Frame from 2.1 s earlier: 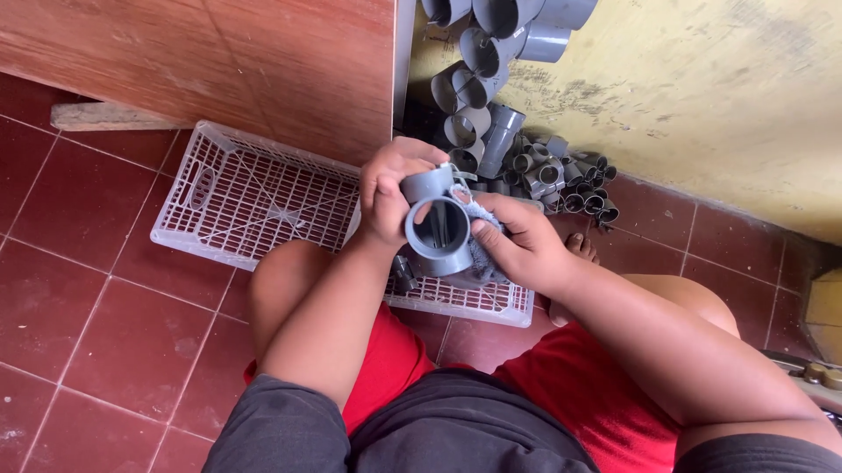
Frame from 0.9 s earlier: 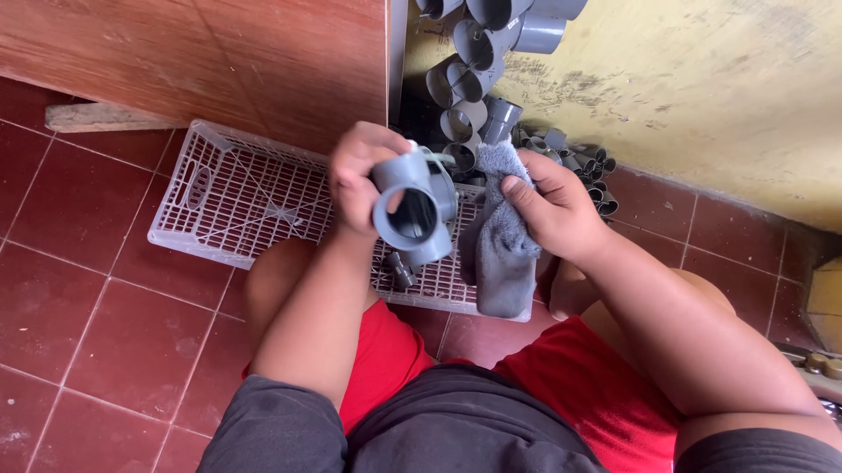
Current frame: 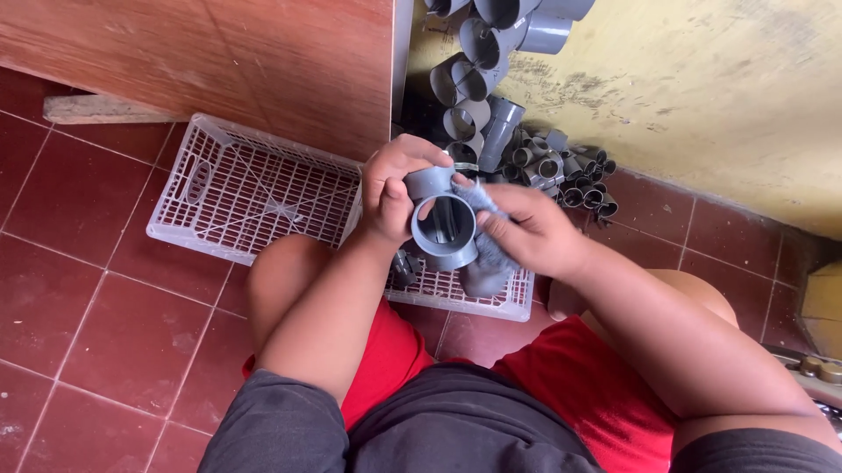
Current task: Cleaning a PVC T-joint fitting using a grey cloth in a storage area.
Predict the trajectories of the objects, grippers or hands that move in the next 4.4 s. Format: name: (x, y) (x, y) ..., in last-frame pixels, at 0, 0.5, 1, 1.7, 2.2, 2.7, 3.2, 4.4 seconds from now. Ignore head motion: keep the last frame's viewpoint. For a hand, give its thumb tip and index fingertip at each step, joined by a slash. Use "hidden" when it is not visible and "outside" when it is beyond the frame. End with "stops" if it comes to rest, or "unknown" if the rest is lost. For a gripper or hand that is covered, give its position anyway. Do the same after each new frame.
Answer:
tied bundle of grey PVC T-joints: (442, 218) (413, 175) (447, 176) (487, 207) (483, 225) (470, 200) (452, 187) (454, 169)
grey cloth: (487, 246) (497, 250) (448, 258) (543, 239) (535, 242) (515, 180) (532, 195) (476, 227)
left hand: (383, 183)/(450, 160) (338, 132)/(378, 131) (409, 128)/(419, 126) (481, 244)/(507, 147) (489, 253)/(509, 178) (491, 224)/(486, 151) (449, 212)/(455, 138) (446, 175)/(452, 128)
right hand: (476, 216)/(459, 203) (488, 203)/(481, 195) (461, 218)/(462, 205) (520, 188)/(525, 199) (519, 191)/(518, 198) (508, 176)/(514, 162) (550, 169)/(556, 143) (499, 216)/(472, 206)

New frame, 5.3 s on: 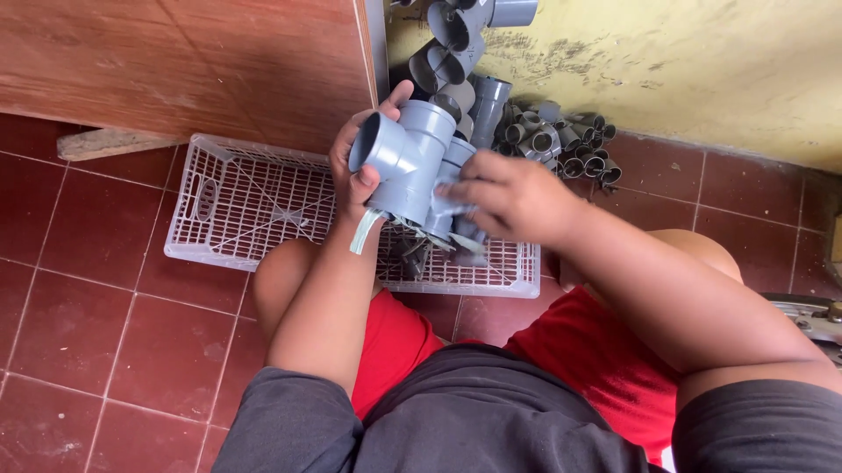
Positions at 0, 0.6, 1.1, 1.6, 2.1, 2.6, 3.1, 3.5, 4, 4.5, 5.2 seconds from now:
tied bundle of grey PVC T-joints: (412, 167) (436, 174) (467, 197) (459, 191) (427, 174) (442, 187) (448, 154) (458, 153) (452, 142) (444, 138) (435, 139)
grey cloth: (460, 213) (480, 175) (500, 161) (498, 166) (489, 193) (501, 208) (493, 194) (491, 181) (474, 199) (468, 202) (480, 184)
left hand: (371, 175)/(393, 122) (430, 190)/(432, 121) (495, 234)/(480, 168) (487, 230)/(473, 163) (443, 217)/(424, 135) (441, 224)/(442, 123) (460, 173)/(433, 125) (483, 171)/(446, 120) (481, 162)/(432, 118) (476, 160)/(422, 117) (434, 128)/(410, 121)
right hand: (463, 206)/(445, 189) (473, 157)/(474, 147) (482, 159)/(487, 148) (489, 171)/(490, 162) (502, 154)/(497, 148) (480, 164)/(492, 169) (484, 149)/(498, 148) (496, 139)/(496, 140) (483, 154)/(481, 158) (473, 157)/(467, 167) (487, 160)/(472, 136)

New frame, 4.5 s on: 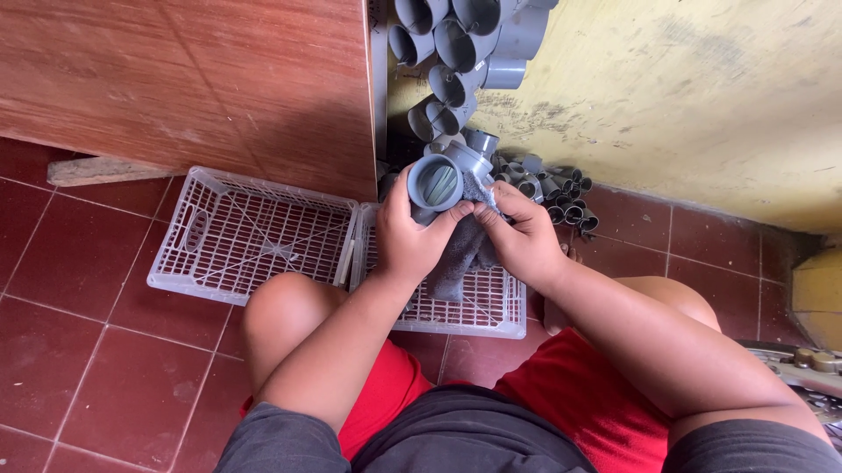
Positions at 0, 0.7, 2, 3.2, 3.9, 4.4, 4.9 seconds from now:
tied bundle of grey PVC T-joints: (443, 184) (434, 184) (433, 192) (475, 237) (459, 209) (454, 210) (459, 222)
grey cloth: (464, 243) (475, 227) (457, 240) (519, 260) (534, 206) (509, 203) (525, 250)
left hand: (472, 205)/(424, 165) (434, 174)/(411, 167) (444, 186)/(417, 170) (486, 252)/(488, 213) (462, 231)/(438, 180) (460, 240)/(436, 179) (465, 261)/(428, 200)
right hand: (470, 202)/(464, 210) (482, 205)/(469, 183) (479, 205)/(462, 189) (501, 197)/(510, 209) (550, 147)/(536, 154) (496, 178)/(501, 175) (492, 209)/(491, 207)

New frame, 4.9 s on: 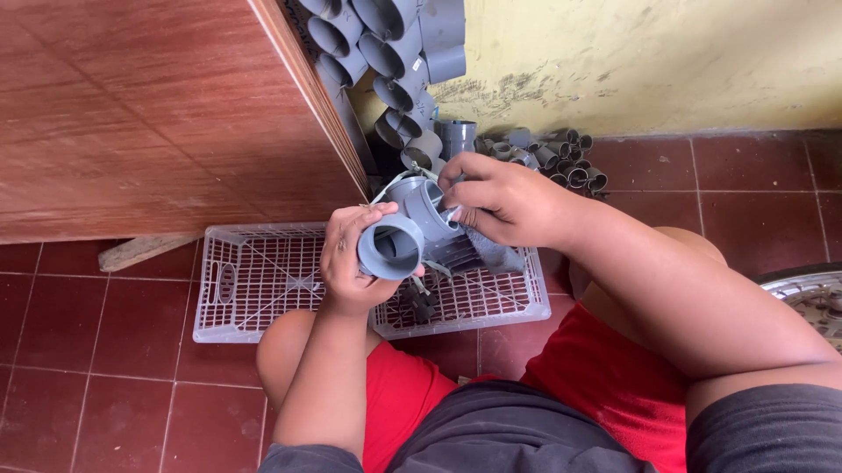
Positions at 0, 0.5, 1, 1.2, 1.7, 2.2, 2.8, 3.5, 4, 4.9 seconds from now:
tied bundle of grey PVC T-joints: (413, 231) (421, 226) (423, 230) (421, 227) (424, 234) (429, 236) (420, 242) (416, 231) (421, 234) (430, 263)
grey cloth: (489, 242) (518, 237) (504, 238) (519, 242) (495, 234) (501, 252) (503, 265) (492, 248) (496, 262) (492, 259)
left hand: (427, 268)/(378, 219) (424, 273)/(375, 209) (432, 271)/(388, 212) (427, 272)/(385, 209) (437, 271)/(395, 214) (441, 274)/(404, 213) (425, 285)/(402, 211) (406, 269)/(385, 192) (424, 277)/(400, 202) (407, 243)/(412, 204)
right hand: (445, 210)/(446, 208) (462, 191)/(448, 191) (472, 192)/(454, 191) (465, 193)/(452, 192) (462, 180)/(451, 173) (456, 192)/(452, 193) (451, 201)/(467, 208) (440, 199)/(445, 186) (447, 199)/(453, 198) (448, 235)/(458, 228)

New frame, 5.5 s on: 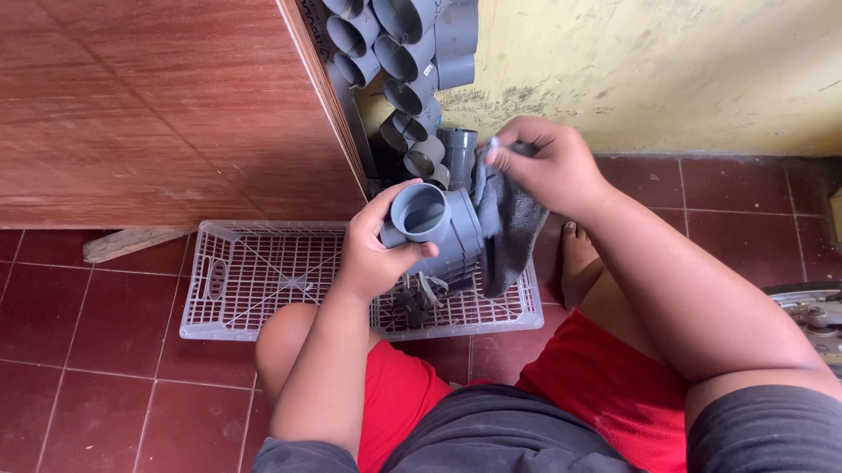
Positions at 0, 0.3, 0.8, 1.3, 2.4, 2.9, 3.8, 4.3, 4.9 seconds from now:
tied bundle of grey PVC T-joints: (435, 233) (438, 209) (443, 213) (438, 223) (445, 226) (419, 210) (412, 205) (386, 195) (396, 193)
grey cloth: (508, 221) (505, 229) (487, 229) (472, 259) (478, 202) (463, 236) (517, 154) (426, 197) (437, 227)
left hand: (444, 258)/(419, 185) (455, 228)/(431, 183) (460, 229)/(450, 189) (428, 223)/(445, 204) (462, 234)/(441, 196) (454, 231)/(401, 176) (413, 196)/(373, 173) (392, 194)/(353, 177) (411, 197)/(367, 176)
right hand: (483, 155)/(494, 151) (490, 166)/(493, 162) (466, 176)/(481, 161) (466, 188)/(446, 188) (498, 136)/(498, 150) (465, 215)/(432, 173) (563, 81)/(579, 80) (427, 219)/(396, 208) (465, 181)/(460, 149)

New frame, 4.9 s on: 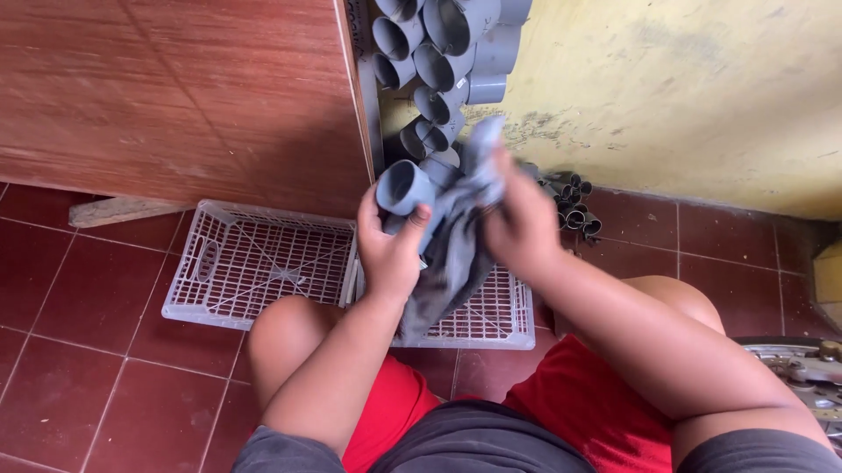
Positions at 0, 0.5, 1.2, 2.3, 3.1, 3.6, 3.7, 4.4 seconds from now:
tied bundle of grey PVC T-joints: (418, 197) (418, 198) (465, 242) (466, 235) (456, 231) (460, 228) (461, 230) (467, 232)
grey cloth: (455, 236) (456, 245) (501, 244) (500, 195) (510, 255) (528, 236) (524, 230) (518, 268)
left hand: (434, 203)/(391, 176) (424, 199)/(391, 177) (475, 253)/(475, 222) (454, 262)/(425, 186) (460, 254)/(428, 180) (475, 261)/(448, 202) (478, 261)/(455, 204) (480, 265)/(457, 202)
right hand: (489, 195)/(491, 163) (460, 229)/(430, 215) (509, 222)/(474, 210) (507, 198)/(484, 183) (501, 225)/(517, 215) (522, 211)/(511, 192) (515, 218)/(506, 196) (500, 223)/(511, 224)

